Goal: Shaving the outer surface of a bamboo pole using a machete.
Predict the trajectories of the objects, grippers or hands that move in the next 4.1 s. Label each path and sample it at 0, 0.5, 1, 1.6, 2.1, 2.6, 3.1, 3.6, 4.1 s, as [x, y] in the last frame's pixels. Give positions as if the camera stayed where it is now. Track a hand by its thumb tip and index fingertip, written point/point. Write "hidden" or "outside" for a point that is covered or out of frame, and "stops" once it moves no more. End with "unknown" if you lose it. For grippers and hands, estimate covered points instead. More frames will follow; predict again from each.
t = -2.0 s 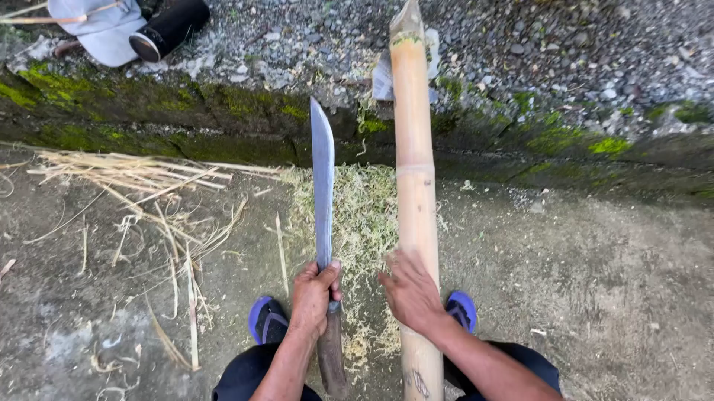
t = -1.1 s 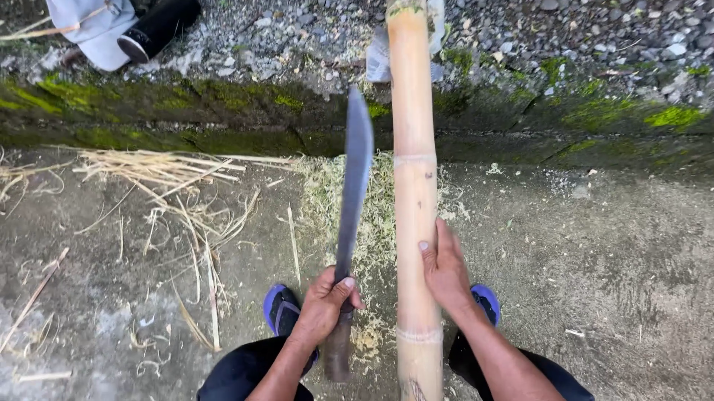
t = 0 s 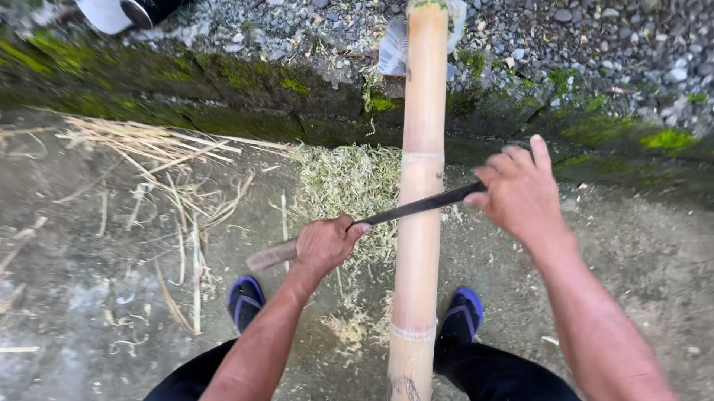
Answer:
machete with wooden handle: [385, 216] [393, 162] [399, 187] [386, 265] [381, 293] [392, 165] [386, 227] [378, 303] [388, 183]
left hand: [367, 227]/[348, 239] [380, 168]/[357, 180] [380, 195]/[359, 204] [366, 272]/[344, 279] [368, 292]/[342, 301] [380, 171]/[354, 179] [373, 234]/[346, 243] [364, 304]/[336, 315] [378, 188]/[349, 196]
right hand: [465, 195]/[478, 155] [481, 158]/[495, 145] [471, 186]/[492, 173] [448, 269]/[471, 259] [452, 309]/[471, 288] [467, 172]/[490, 159] [454, 230]/[477, 223] [447, 308]/[466, 291] [458, 185]/[481, 182]

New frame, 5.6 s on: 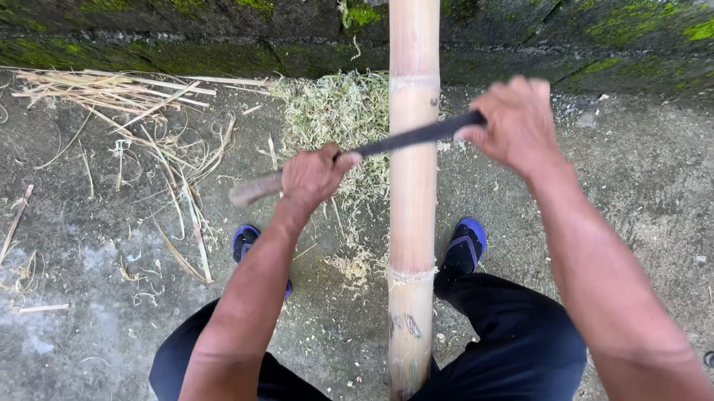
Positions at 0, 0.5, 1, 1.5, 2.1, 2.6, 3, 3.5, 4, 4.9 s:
machete with wooden handle: [379, 146] [376, 123] [379, 207] [378, 205] [377, 135] [379, 155] [378, 218] [381, 238] [386, 104] [379, 237]
left hand: [357, 158]/[334, 173] [369, 121]/[342, 131] [367, 209]/[339, 222] [367, 210]/[339, 225] [373, 144]/[345, 153] [374, 161]/[344, 171] [371, 223]/[342, 236] [367, 246]/[345, 255] [372, 116]/[349, 127] [365, 240]/[343, 255]
right hand: [457, 140]/[477, 126] [464, 115]/[478, 104] [462, 211]/[477, 200] [463, 206]/[480, 189] [464, 134]/[477, 123] [464, 156]/[474, 140] [459, 216]/[473, 212] [456, 246]/[470, 230] [472, 102]/[489, 86] [453, 235]/[476, 228]

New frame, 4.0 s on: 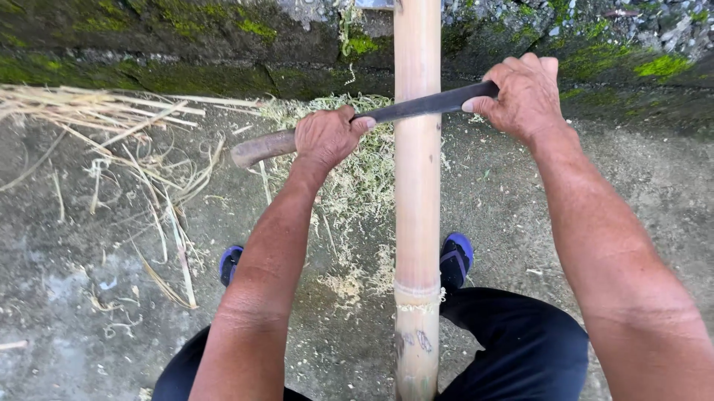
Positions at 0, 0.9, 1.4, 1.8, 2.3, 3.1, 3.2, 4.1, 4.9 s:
machete with wooden handle: [388, 113] [377, 240] [391, 156] [386, 185] [385, 222] [383, 135] [384, 160] [383, 184] [384, 149]
left hand: [375, 123]/[350, 133] [364, 243]/[340, 258] [368, 163]/[346, 178] [376, 187]/[348, 206] [369, 226]/[342, 245] [389, 141]/[361, 151] [387, 162]/[358, 180] [368, 192]/[344, 203] [367, 150]/[343, 167]
right hand: [468, 114]/[484, 100] [448, 239]/[468, 233] [457, 157]/[482, 147] [461, 183]/[482, 176] [460, 228]/[482, 216] [465, 135]/[482, 122] [465, 158]/[485, 158] [454, 181]/[478, 169] [452, 154]/[483, 154]

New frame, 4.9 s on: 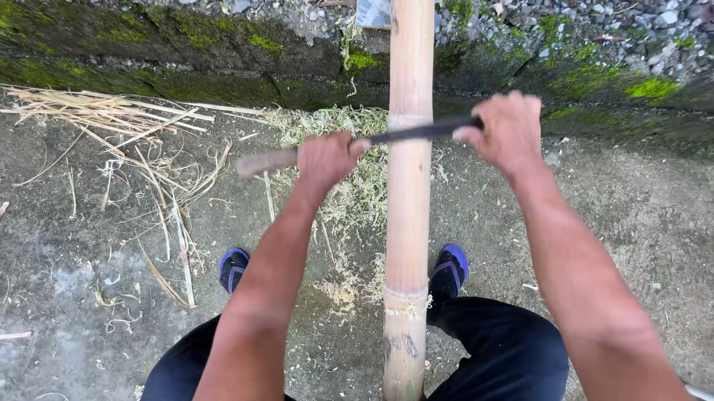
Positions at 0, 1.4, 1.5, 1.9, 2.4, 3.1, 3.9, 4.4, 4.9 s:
machete with wooden handle: [384, 138] [379, 158] [376, 172] [380, 155] [383, 137] [380, 192] [373, 191] [373, 204] [370, 227]
left hand: [367, 138]/[346, 156] [368, 163]/[343, 176] [369, 177]/[342, 191] [368, 160]/[345, 173] [377, 150]/[350, 165] [368, 192]/[341, 209] [360, 195]/[333, 215] [358, 212]/[334, 224] [354, 233]/[330, 240]
right hand: [448, 141]/[479, 142] [448, 159]/[468, 151] [446, 172]/[465, 165] [447, 146]/[463, 143] [459, 137]/[475, 130] [457, 194]/[468, 183] [443, 188]/[458, 182] [437, 194]/[456, 193] [435, 221]/[451, 215]

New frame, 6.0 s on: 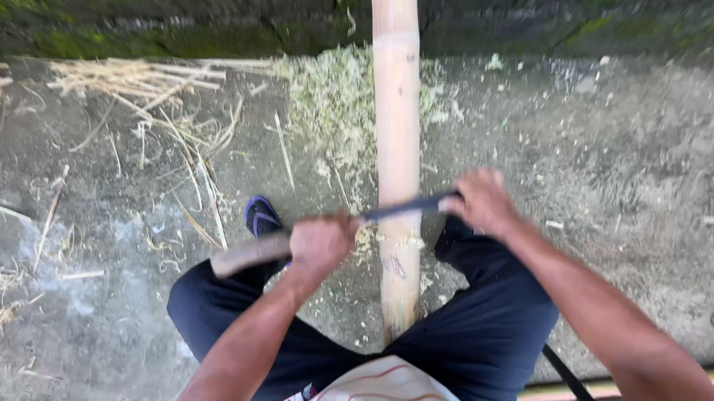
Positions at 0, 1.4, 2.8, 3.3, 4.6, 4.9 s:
machete with wooden handle: [359, 219] [368, 229] [360, 200] [251, 173] [365, 127] [370, 92]
left hand: [361, 226]/[339, 231] [360, 226]/[338, 236] [340, 215]/[328, 217] [255, 209]/[265, 224] [301, 152]/[292, 130] [295, 101]/[289, 109]
right hand: [438, 223]/[447, 204] [441, 232]/[460, 212] [426, 199]/[443, 168] [357, 106]/[385, 68] [471, 86]/[461, 95] [493, 61]/[478, 64]

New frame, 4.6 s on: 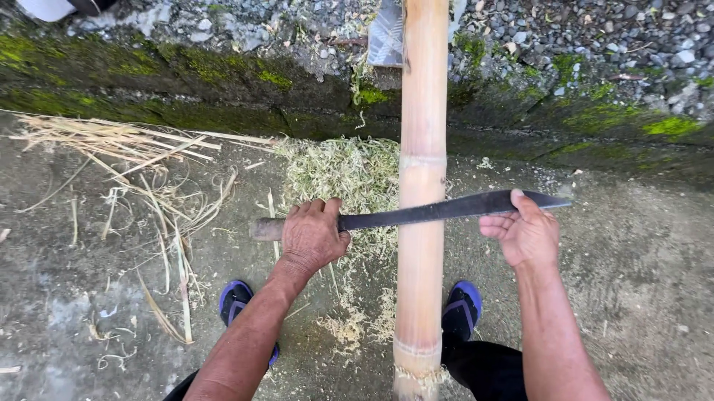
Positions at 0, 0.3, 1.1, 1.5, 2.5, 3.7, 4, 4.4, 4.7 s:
machete with wooden handle: [411, 215] [417, 184] [420, 171] [419, 178] [435, 158] [431, 165] [425, 179] [435, 170] [425, 181]
left hand: [343, 231]/[336, 209] [343, 183]/[335, 189] [343, 171]/[337, 175] [354, 167]/[338, 172] [362, 169]/[350, 179] [349, 191]/[345, 188] [358, 186]/[341, 193] [352, 184]/[345, 182] [348, 183]/[340, 189]
right hand: [515, 192]/[504, 196] [532, 171]/[517, 171] [529, 164]/[511, 172] [535, 163]/[516, 170] [545, 129]/[525, 147] [529, 121]/[511, 137] [536, 144]/[513, 156] [535, 111]/[512, 127] [533, 152]/[517, 160]

